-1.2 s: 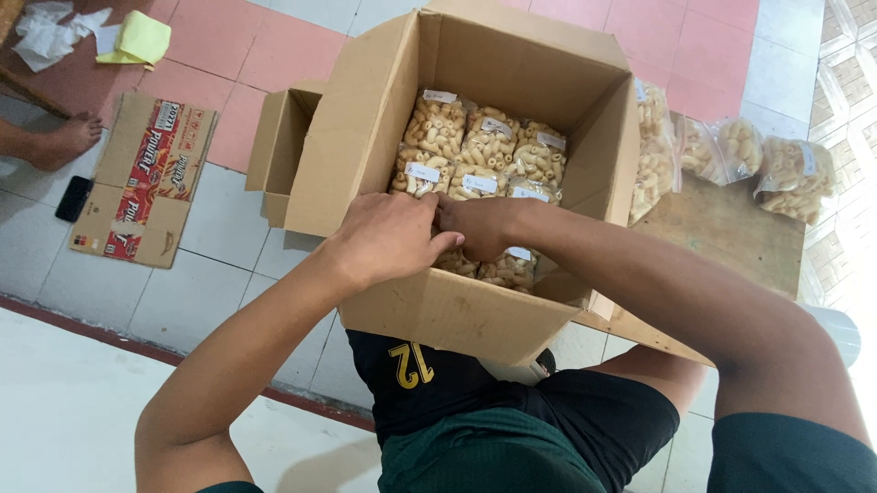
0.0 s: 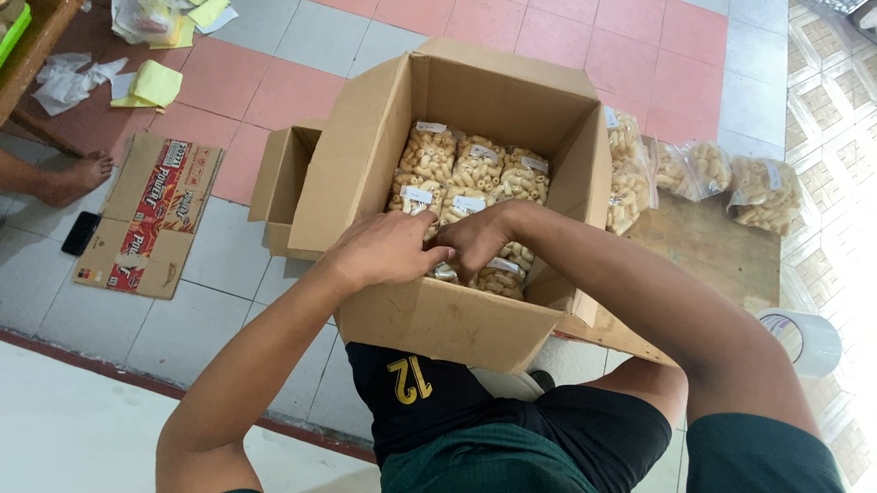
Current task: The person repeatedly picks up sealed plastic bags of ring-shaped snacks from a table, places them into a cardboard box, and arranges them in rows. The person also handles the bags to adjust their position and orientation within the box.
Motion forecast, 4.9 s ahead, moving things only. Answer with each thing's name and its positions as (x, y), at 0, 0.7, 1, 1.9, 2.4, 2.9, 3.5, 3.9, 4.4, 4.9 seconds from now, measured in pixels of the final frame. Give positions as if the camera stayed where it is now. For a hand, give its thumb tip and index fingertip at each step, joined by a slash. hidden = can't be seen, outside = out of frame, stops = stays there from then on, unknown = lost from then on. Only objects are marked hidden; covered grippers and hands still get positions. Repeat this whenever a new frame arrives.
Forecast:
left hand: (449, 248)/(434, 224) (450, 251)/(436, 228) (454, 249)/(435, 231) (448, 251)/(431, 231) (450, 245)/(431, 229) (492, 229)/(478, 196) (467, 178)/(472, 164) (464, 184)/(464, 181) (489, 174)/(488, 168) (615, 176)/(631, 161)
right hand: (465, 281)/(458, 274) (451, 274)/(447, 264) (442, 272)/(447, 261) (452, 277)/(441, 257) (474, 260)/(446, 245) (689, 176)/(692, 154) (747, 273)/(741, 256) (747, 270)/(740, 252) (712, 255)/(713, 237) (631, 203)/(650, 197)

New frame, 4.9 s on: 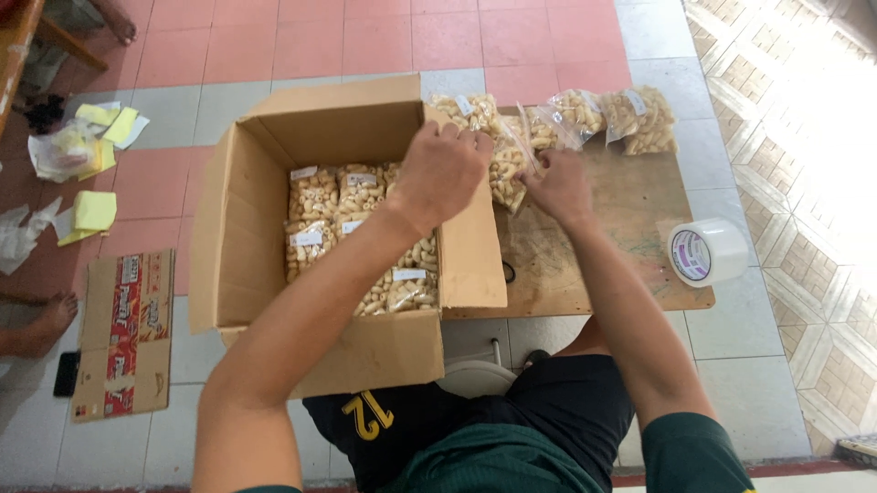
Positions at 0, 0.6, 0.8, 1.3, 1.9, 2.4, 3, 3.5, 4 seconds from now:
clear zip bag of snacks: (510, 173) (503, 161) (495, 190) (522, 215) (525, 244) (515, 245) (513, 250) (523, 253) (527, 237)
left hand: (465, 165)/(475, 146) (524, 205)/(503, 150) (495, 180)/(482, 176) (515, 213)/(510, 203) (518, 224)/(510, 216) (515, 220)/(510, 217) (521, 222)/(515, 220) (527, 225)/(523, 209) (519, 202)/(509, 210)
right hand: (517, 176)/(534, 164) (516, 155)/(515, 155) (503, 157)/(509, 149) (532, 217)/(552, 197) (549, 235)/(581, 218) (533, 235)/(563, 216) (546, 231)/(555, 225) (566, 233)/(569, 236) (583, 244)/(635, 243)

